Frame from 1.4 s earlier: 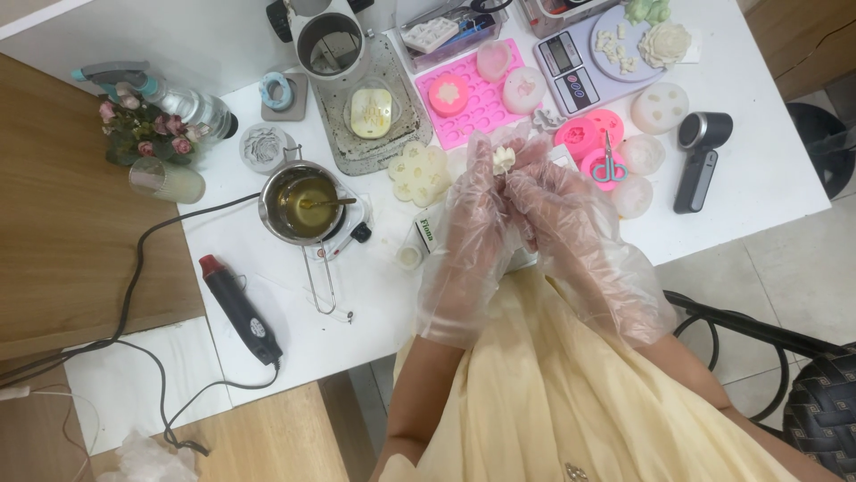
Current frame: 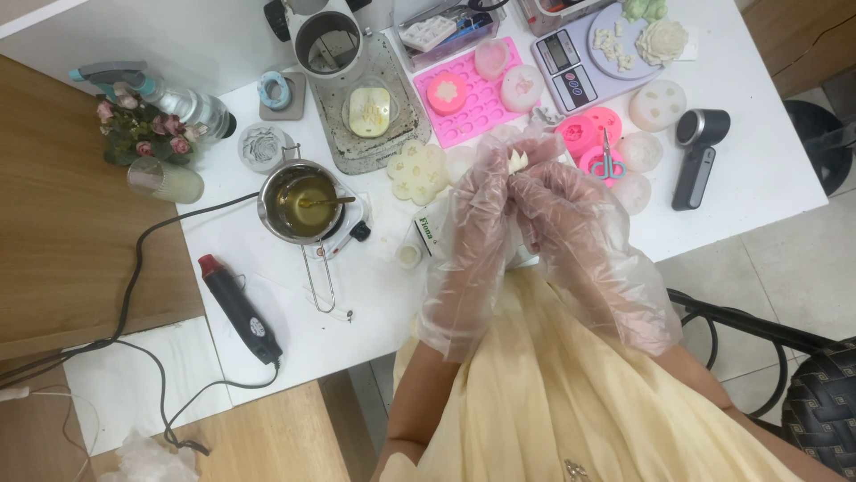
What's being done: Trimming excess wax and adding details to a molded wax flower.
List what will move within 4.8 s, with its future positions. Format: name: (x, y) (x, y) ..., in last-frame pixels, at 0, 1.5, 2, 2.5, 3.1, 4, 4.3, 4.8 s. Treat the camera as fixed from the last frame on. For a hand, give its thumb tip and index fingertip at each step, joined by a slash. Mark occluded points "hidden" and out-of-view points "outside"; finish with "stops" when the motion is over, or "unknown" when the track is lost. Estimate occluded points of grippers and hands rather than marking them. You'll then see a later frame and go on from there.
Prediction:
small white wax flower: (518, 161) (483, 195) (512, 200) (538, 204) hidden hidden (520, 182) (513, 184)
left hand: (489, 155)/(530, 140) (510, 191)/(510, 178) (502, 218)/(494, 210) (579, 197)/(583, 190) (604, 183)/(613, 189) (579, 167)/(583, 170) (553, 170)/(554, 164) (534, 181)/(536, 162)
right hand: (523, 179)/(516, 196) (528, 186)/(534, 208) (535, 233)/(536, 249) (594, 195)/(579, 207) (615, 173)/(603, 175) (606, 145)/(598, 155) (607, 145)/(589, 130) (576, 165)/(567, 164)

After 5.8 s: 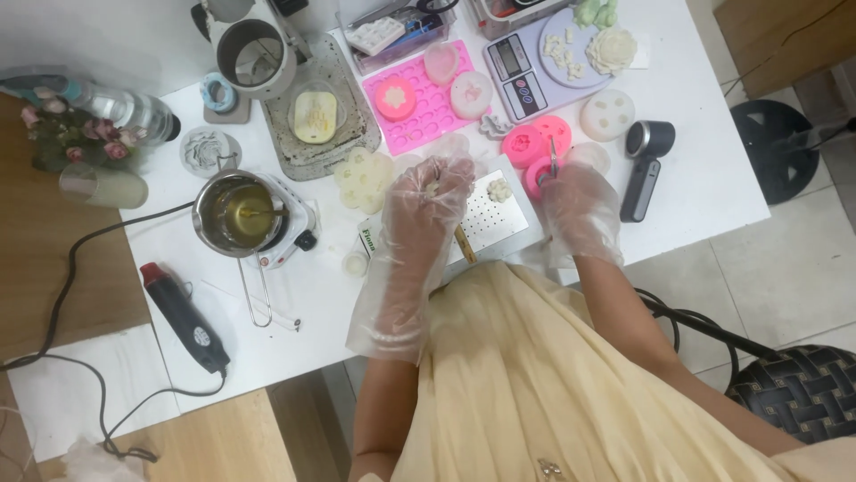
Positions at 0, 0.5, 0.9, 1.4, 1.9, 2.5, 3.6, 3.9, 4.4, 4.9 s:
small white wax flower: (431, 187) (408, 181) (380, 192) (364, 217) (378, 210) (369, 197) hidden hidden hidden (403, 197)
small teal-handled scissors: (554, 161) (604, 140) (563, 147) (453, 205) (462, 195) (458, 190) (548, 159) hidden hidden hidden
left hand: (466, 165)/(471, 177) (441, 164)/(450, 160) (404, 173)/(416, 165) (402, 207)/(409, 199) (421, 200)/(425, 194) (402, 177)/(411, 190) (429, 187)/(442, 196) (431, 186)/(443, 200) (437, 186)/(454, 204) (365, 171)/(405, 159)
right hand: (546, 174)/(561, 182) (600, 158)/(616, 155) (549, 169)/(545, 172) (457, 253)/(470, 225) (464, 229)/(477, 215) (471, 214)/(473, 214) (552, 174)/(556, 175) (525, 146)/(515, 139) (458, 192)/(441, 179) (500, 161)/(489, 149)

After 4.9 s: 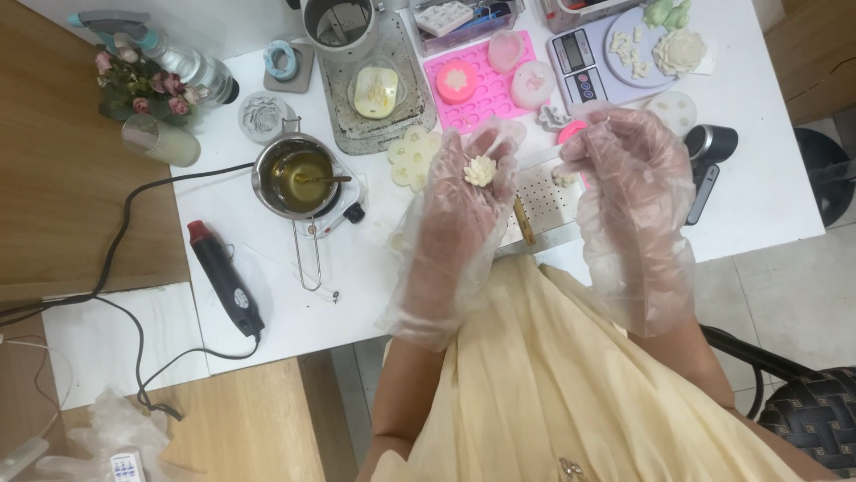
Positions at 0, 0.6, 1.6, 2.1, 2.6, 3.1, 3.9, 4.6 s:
small white wax flower: (480, 170) (464, 145) (508, 140) (514, 142) (519, 141) (520, 141) (525, 144) (518, 145)
left hand: (448, 139)/(485, 133) (439, 132)/(480, 124) (475, 126)/(533, 113) (479, 130)/(537, 118) (490, 130)/(541, 122) (490, 132)/(539, 136) (496, 140)/(541, 138) (488, 133)/(537, 130)
right hand: (597, 135)/(586, 123) (549, 166)/(542, 154) (517, 177)/(515, 165) (521, 174)/(521, 165) (523, 176)/(521, 169) (522, 180)/(519, 170) (530, 177)/(522, 172) (522, 180)/(519, 165)

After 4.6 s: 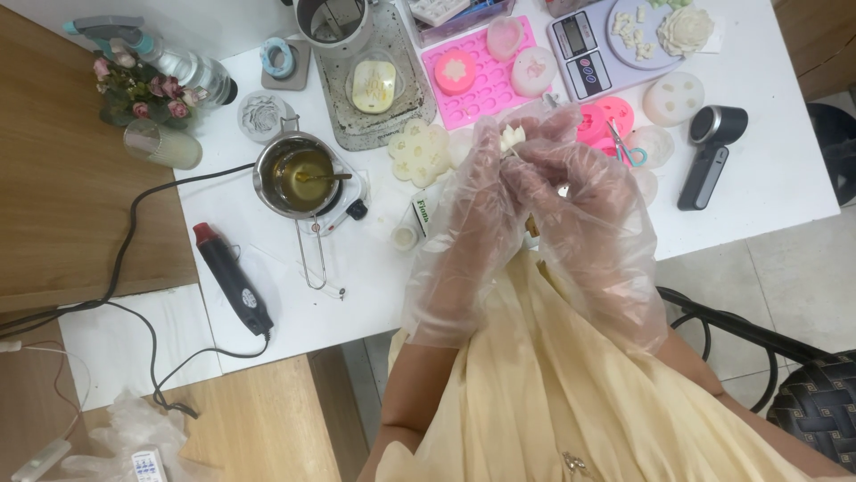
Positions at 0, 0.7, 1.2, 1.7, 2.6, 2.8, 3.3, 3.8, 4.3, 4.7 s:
small white wax flower: (511, 139) (540, 150) (563, 203) (579, 167) (555, 175) (557, 168) (530, 138) (529, 141) (518, 142) (500, 136)
left hand: (481, 128)/(531, 123) (511, 147)/(563, 134) (578, 222)/(591, 174) (507, 169)/(519, 106) (544, 165)/(541, 150) (540, 152)/(547, 138) (501, 123)/(521, 111) (500, 142)/(516, 125) (496, 142)/(516, 131) (479, 143)/(497, 126)
right hand: (516, 176)/(512, 160) (537, 186)/(543, 175) (569, 211)/(581, 196) (589, 180)/(586, 170) (564, 191)/(573, 175) (566, 188)/(576, 171) (566, 177)/(576, 150) (544, 174)/(553, 147) (545, 150)/(539, 140) (682, 108)/(674, 108)

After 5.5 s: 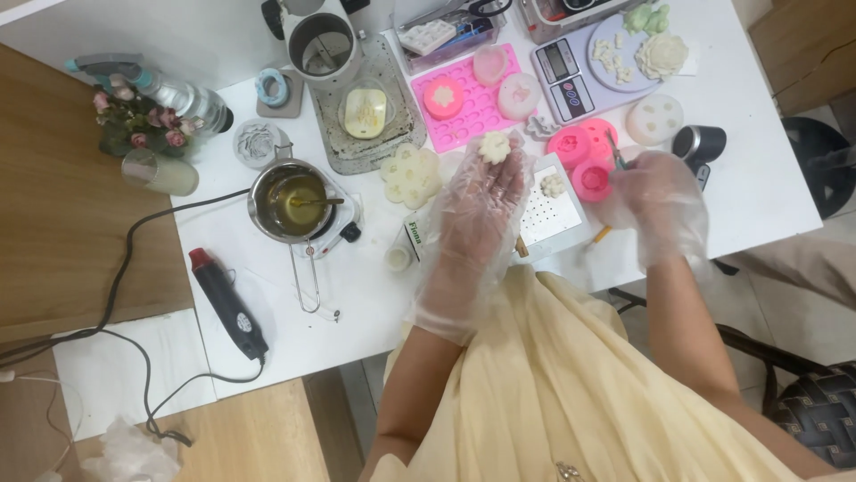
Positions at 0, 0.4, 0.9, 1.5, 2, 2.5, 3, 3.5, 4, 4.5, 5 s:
small white wax flower: (494, 147) (487, 143) (491, 142) (500, 144) (503, 147) (502, 148) (498, 150) (502, 150) stops
small teal-handled scissors: (617, 157) (568, 171) (514, 188) (517, 187) (520, 188) (519, 188) (517, 188) (523, 186) stops
left hand: (474, 155)/(493, 141) (465, 149)/(488, 135) (472, 152)/(488, 130) (480, 151)/(492, 130) (485, 151)/(501, 136) (484, 148)/(502, 133) (480, 151)/(500, 132) (483, 151)/(501, 131) (494, 148)/(512, 139) (499, 160)/(509, 151) (489, 156)/(504, 144)
right hand: (615, 178)/(623, 177) (572, 184)/(591, 175) (539, 210)/(565, 191) (539, 206)/(563, 195) (541, 212)/(564, 205) (540, 212)/(564, 210) (538, 212)/(566, 212) (544, 207)/(576, 210) (538, 224)/(559, 215) (540, 221)/(564, 214) (538, 216)/(571, 209)

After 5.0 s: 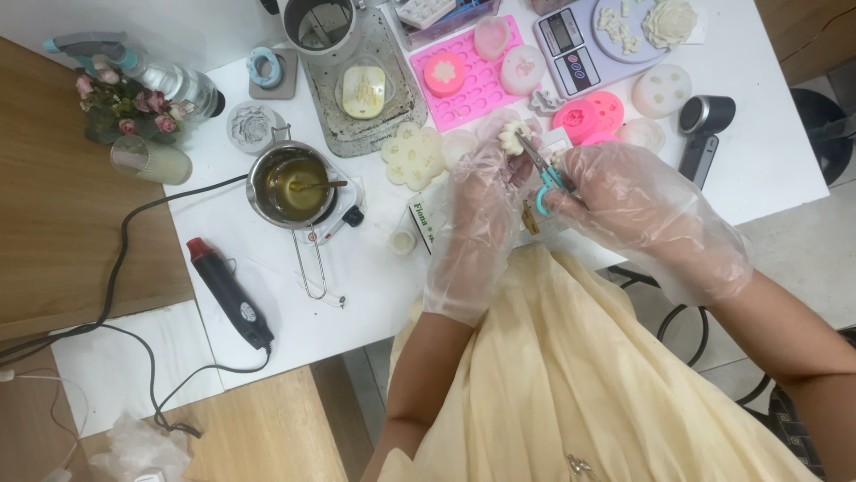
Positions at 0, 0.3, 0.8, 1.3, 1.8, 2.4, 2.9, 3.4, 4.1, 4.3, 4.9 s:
small white wax flower: (514, 137) (513, 138) (515, 138) (517, 140) (519, 140) (514, 136) (519, 139) (522, 138) (502, 138) (495, 145) (492, 151)
small teal-handled scissors: (544, 169) (547, 161) (548, 161) (553, 162) (553, 165) (550, 164) (553, 160) (562, 160) (625, 150) (612, 168) (599, 164)
left hand: (496, 138)/(511, 126) (493, 138)/(508, 121) (500, 137)/(513, 123) (496, 135)/(511, 122) (501, 134)/(512, 120) (495, 131)/(515, 116) (499, 136)/(516, 126) (503, 137)/(520, 118) (482, 134)/(505, 123) (473, 147)/(494, 131) (470, 148)/(494, 133)
right hand: (548, 199)/(582, 191) (555, 188)/(572, 175) (553, 188)/(576, 179) (564, 184)/(577, 175) (562, 192)/(582, 187) (562, 188)/(588, 185) (559, 188)/(584, 169) (570, 187)/(611, 177) (623, 160)/(626, 169) (617, 180)/(624, 187) (612, 175)/(620, 181)

